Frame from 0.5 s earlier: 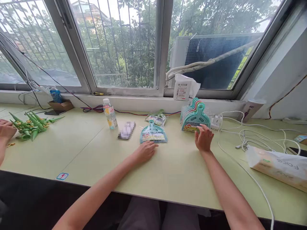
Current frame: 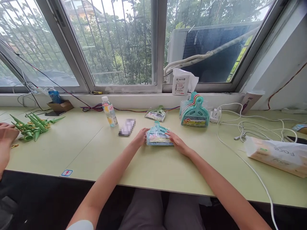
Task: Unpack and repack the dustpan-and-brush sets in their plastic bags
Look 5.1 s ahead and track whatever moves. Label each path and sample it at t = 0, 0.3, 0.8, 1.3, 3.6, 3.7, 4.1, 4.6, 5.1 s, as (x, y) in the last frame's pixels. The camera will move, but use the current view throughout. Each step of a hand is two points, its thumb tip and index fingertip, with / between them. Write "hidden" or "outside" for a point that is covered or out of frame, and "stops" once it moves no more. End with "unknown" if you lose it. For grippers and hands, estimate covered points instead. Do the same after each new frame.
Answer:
teal dustpan with blue-bristled brush: (159, 135) (160, 134) (159, 125) (167, 129) (164, 139) (165, 139) (171, 148) (168, 147) (170, 146)
clear plastic bag: (159, 136) (160, 134) (160, 126) (168, 131) (126, 127) stops
colorful paper label strip: (159, 139) (160, 137) (163, 129) (171, 135) (222, 133) (221, 134) (219, 138) stops
left hand: (150, 130)/(150, 129) (156, 130)/(160, 131) (156, 133)/(159, 129) (161, 136)/(164, 135) (156, 130)/(158, 129) (157, 130)/(158, 129) (164, 134)/(167, 137) (162, 134)/(166, 135) (164, 132)/(169, 131)
right hand: (166, 138)/(162, 135) (168, 138)/(166, 136) (169, 135)/(167, 137) (174, 132)/(177, 128) (223, 125)/(216, 127) unknown

